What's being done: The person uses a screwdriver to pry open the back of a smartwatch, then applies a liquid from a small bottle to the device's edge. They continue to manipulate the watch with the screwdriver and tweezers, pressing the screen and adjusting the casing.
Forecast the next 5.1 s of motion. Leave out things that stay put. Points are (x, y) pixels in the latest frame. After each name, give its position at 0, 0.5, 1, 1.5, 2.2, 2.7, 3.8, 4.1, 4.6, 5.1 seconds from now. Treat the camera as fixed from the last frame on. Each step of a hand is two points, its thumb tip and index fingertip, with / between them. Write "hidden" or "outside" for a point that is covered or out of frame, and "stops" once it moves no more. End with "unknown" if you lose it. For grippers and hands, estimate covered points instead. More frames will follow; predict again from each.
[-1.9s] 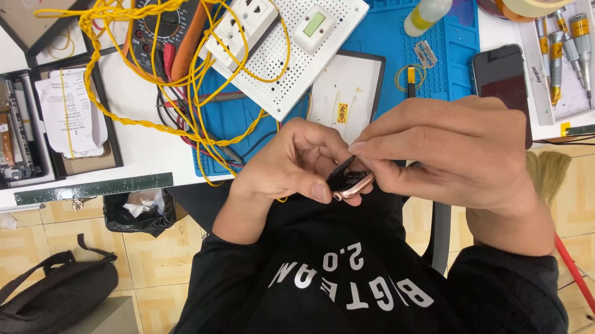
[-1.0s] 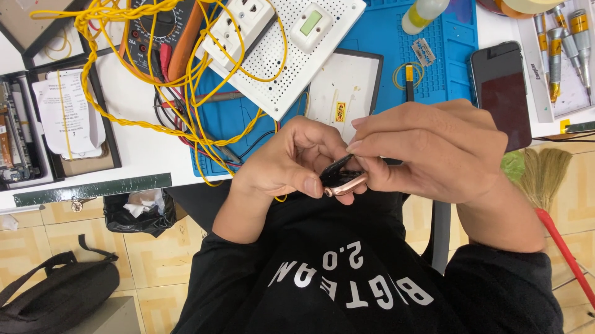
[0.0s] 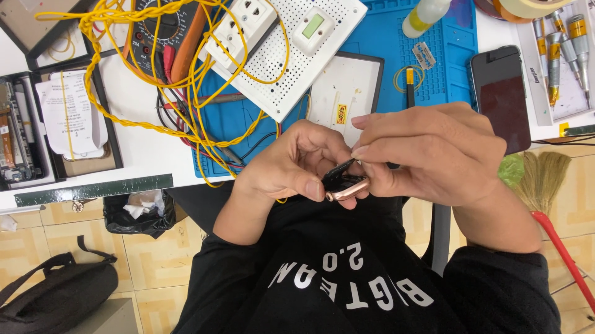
rose-gold smartwatch: (345, 181) (345, 182) (329, 181) (354, 198) (358, 192) (362, 184) (366, 183) (364, 184) (360, 193) (362, 186)
left hand: (318, 195)/(355, 174) (317, 195)/(357, 175) (298, 192)/(346, 175) (331, 214)/(362, 189) (336, 208)/(361, 184) (344, 200)/(363, 176) (348, 197)/(364, 173) (344, 200)/(364, 177) (337, 208)/(365, 182) (341, 202)/(362, 179)
right hand: (356, 163)/(365, 151) (401, 164)/(397, 152) (493, 133)/(458, 160) (376, 160)/(372, 151) (367, 159)/(366, 155) (376, 165)/(374, 155) (383, 154)/(386, 161) (379, 159)/(384, 161) (375, 150)/(379, 156) (378, 161)/(378, 159)

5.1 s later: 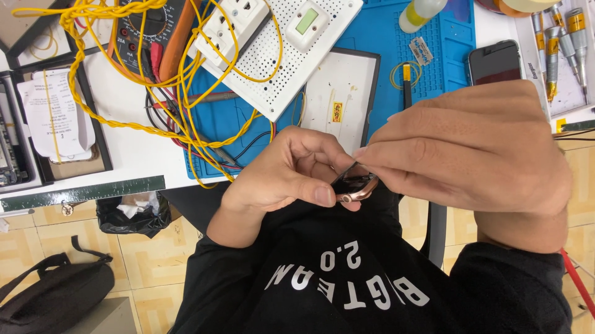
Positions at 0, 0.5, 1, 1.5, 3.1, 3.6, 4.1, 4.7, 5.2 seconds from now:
rose-gold smartwatch: (355, 186) (357, 180) (356, 182) (359, 169) (359, 141) (334, 140) (331, 129) (333, 117) (338, 104)
screwdriver with black and yellow handle: hidden hidden hidden hidden hidden hidden (486, 165) (395, 167) (389, 154)
left hand: (335, 202)/(356, 177) (340, 196)/(357, 170) (335, 198)/(358, 172) (354, 201)/(353, 146) (362, 147)/(352, 132) (337, 146)/(321, 133) (335, 138)/(325, 116) (335, 127)/(327, 105) (341, 112)/(329, 99)
right hand: (372, 160)/(372, 157) (373, 159)/(379, 157) (365, 126)/(379, 151) (390, 167)/(399, 134) unknown

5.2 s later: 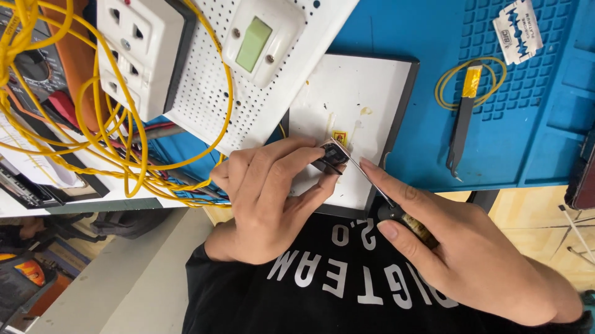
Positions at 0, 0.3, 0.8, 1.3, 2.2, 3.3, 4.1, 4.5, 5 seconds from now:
right hand: (384, 231)/(365, 163) (387, 229)/(367, 162) (382, 228)/(366, 158) (379, 229)/(365, 155) stops

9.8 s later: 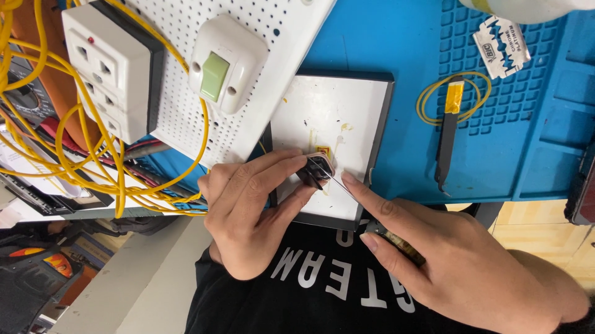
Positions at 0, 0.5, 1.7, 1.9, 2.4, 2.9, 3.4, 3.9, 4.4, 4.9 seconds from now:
screwdriver with black and yellow handle: (391, 239) (390, 239) (385, 239) (381, 238) (382, 238) (382, 237) (380, 236) stops
right hand: (368, 246)/(349, 172) (368, 245)/(349, 172) (362, 247)/(342, 175) (360, 249)/(339, 175) (358, 248)/(338, 174) (358, 245)/(339, 173) (357, 245)/(339, 172) (355, 245)/(336, 173) stops

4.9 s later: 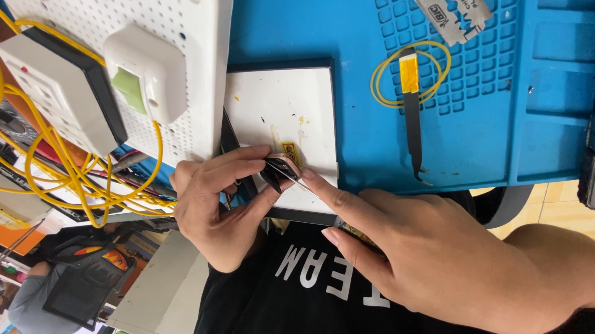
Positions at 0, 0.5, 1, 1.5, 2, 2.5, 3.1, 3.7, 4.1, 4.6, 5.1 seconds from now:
rose-gold smartwatch: (280, 171) (280, 172) (280, 173) (288, 168) (289, 169) (277, 183) (265, 192) stops
screwdriver with black and yellow handle: (356, 233) (354, 234) (356, 237) (370, 241) (372, 243) (413, 287) outside outside outside (477, 316) (475, 245)
left hand: (287, 175)/(258, 167) (288, 174)/(259, 168) (290, 179)/(260, 170) (289, 177)/(260, 167) (294, 180)/(265, 170) (290, 220)/(246, 202) outside outside outside (201, 272)/(196, 263) (239, 195)/(239, 201)
right hand: (335, 242)/(304, 172) (332, 244)/(303, 172) (332, 245)/(304, 172) (347, 249)/(319, 173) (349, 245)/(326, 172) (389, 289)/(348, 224) outside outside/(338, 319) outside/(356, 324) (459, 309)/(427, 252) (443, 246)/(405, 175)

